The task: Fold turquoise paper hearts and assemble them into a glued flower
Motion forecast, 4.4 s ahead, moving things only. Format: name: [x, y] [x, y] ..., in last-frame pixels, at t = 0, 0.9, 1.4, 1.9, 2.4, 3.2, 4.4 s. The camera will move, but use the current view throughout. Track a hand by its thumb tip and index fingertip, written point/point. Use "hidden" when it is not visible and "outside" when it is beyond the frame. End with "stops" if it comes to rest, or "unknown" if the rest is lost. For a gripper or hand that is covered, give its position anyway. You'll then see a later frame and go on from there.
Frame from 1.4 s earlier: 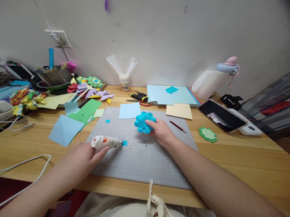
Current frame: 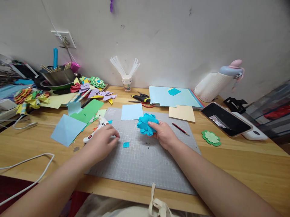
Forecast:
turquoise paper flower: [148, 124] [148, 124] [142, 135] [142, 137] [141, 136] [138, 135] [138, 134]
small turquoise paper square: [126, 145] [127, 144] [131, 124] [132, 138] hidden hidden hidden
left hand: [116, 138]/[118, 139] [124, 141]/[123, 145] [127, 125]/[125, 127] [131, 135]/[132, 139] [135, 137]/[137, 139] [141, 132]/[141, 134] unknown
right hand: [147, 122]/[143, 122] [148, 121]/[145, 123] [141, 132]/[140, 135] [140, 134]/[139, 137] [142, 133]/[140, 136] [140, 132]/[141, 138] [141, 128]/[137, 133]

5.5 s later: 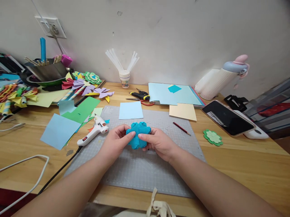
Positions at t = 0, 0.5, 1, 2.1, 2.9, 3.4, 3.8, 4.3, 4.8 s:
turquoise paper flower: [138, 135] [139, 135] [140, 134] [136, 130] [136, 130] [138, 143] stops
left hand: [138, 132]/[132, 135] [138, 133]/[133, 135] [137, 132]/[133, 136] [130, 127]/[130, 130] [134, 129]/[133, 127] [132, 137]/[131, 131] [132, 151]/[130, 138] [129, 151]/[130, 140] [129, 150]/[129, 140]
right hand: [138, 135]/[138, 136] [138, 135]/[141, 138] [139, 133]/[140, 136] [144, 126]/[143, 122] [142, 128]/[141, 128] [142, 136]/[142, 132] [141, 161]/[134, 128] [140, 157]/[135, 129] [141, 156]/[136, 135]

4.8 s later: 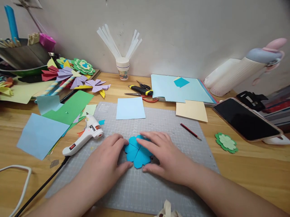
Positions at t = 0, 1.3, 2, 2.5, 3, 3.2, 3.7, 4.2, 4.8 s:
turquoise paper flower: [138, 151] [141, 154] [142, 155] [140, 149] [138, 150] [137, 153] [138, 156] [135, 146] [135, 146]
left hand: [129, 161]/[128, 147] [139, 172]/[141, 144] [139, 170]/[142, 142] [140, 146]/[138, 146] [139, 146]/[138, 150] [140, 147]/[140, 153] [143, 152]/[140, 155] [137, 141]/[138, 144] [137, 141]/[139, 144]
right hand: [143, 170]/[137, 142] [154, 149]/[151, 144] [148, 150]/[152, 146] [150, 141]/[154, 141] [146, 150]/[153, 155] [145, 153]/[152, 157] [146, 154]/[152, 158] [140, 157]/[145, 165] [143, 154]/[151, 166]

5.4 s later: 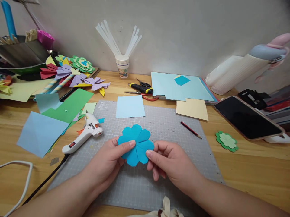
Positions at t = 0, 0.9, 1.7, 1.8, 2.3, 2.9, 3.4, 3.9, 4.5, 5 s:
turquoise paper flower: [135, 145] [136, 141] [136, 141] [136, 142] [141, 182] [145, 189] [149, 193] [149, 192] [137, 147] [139, 149]
left hand: [137, 141]/[140, 145] [138, 139]/[142, 140] [138, 142]/[139, 144] [138, 142]/[139, 144] [137, 172]/[145, 166] [134, 187]/[141, 177] [139, 196]/[144, 184] [145, 198]/[146, 184] [140, 148]/[140, 150] [142, 148]/[142, 155]
right hand: [144, 151]/[151, 163] [145, 147]/[152, 156] [146, 147]/[150, 154] [146, 147]/[151, 154] [162, 165]/[151, 165] [164, 178]/[151, 175] unknown

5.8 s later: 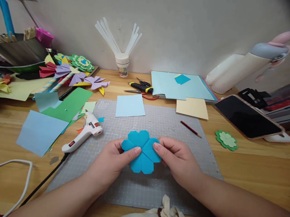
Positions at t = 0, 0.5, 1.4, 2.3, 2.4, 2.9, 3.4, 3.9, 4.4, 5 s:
left hand: [143, 148]/[143, 155] [143, 147]/[144, 154] [144, 152]/[142, 156] [141, 146]/[143, 146] [142, 147]/[143, 149] [145, 152]/[143, 157] [143, 149]/[143, 150] [139, 142]/[139, 147] [141, 144]/[141, 149] [145, 149]/[144, 150]
right hand: [154, 144]/[167, 160] [154, 144]/[168, 159] [154, 145]/[157, 153] [147, 148]/[148, 154] [147, 147]/[150, 155] [146, 149]/[151, 157] [148, 149]/[157, 156] [146, 149]/[149, 157] [145, 151]/[144, 151] [146, 148]/[149, 156]

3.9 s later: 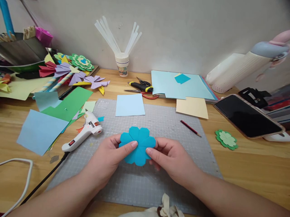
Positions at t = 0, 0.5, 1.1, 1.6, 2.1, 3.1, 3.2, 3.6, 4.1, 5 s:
turquoise paper flower: [137, 145] [138, 146] [144, 148] [145, 147] [146, 146] [148, 146] [147, 149] [143, 162] stops
left hand: [139, 141]/[139, 146] [141, 143]/[140, 148] [145, 148]/[143, 149] [144, 145]/[135, 150] [144, 145]/[140, 149] [144, 145]/[140, 154] [143, 143]/[140, 146] [145, 145]/[139, 150] [141, 143]/[138, 153] [143, 147]/[137, 153]
right hand: [145, 148]/[148, 156] [144, 150]/[144, 150] [145, 147]/[149, 155] [145, 148]/[146, 153] [145, 149]/[145, 152] [145, 149]/[145, 153] [144, 151]/[144, 156] [139, 165]/[138, 170] stops

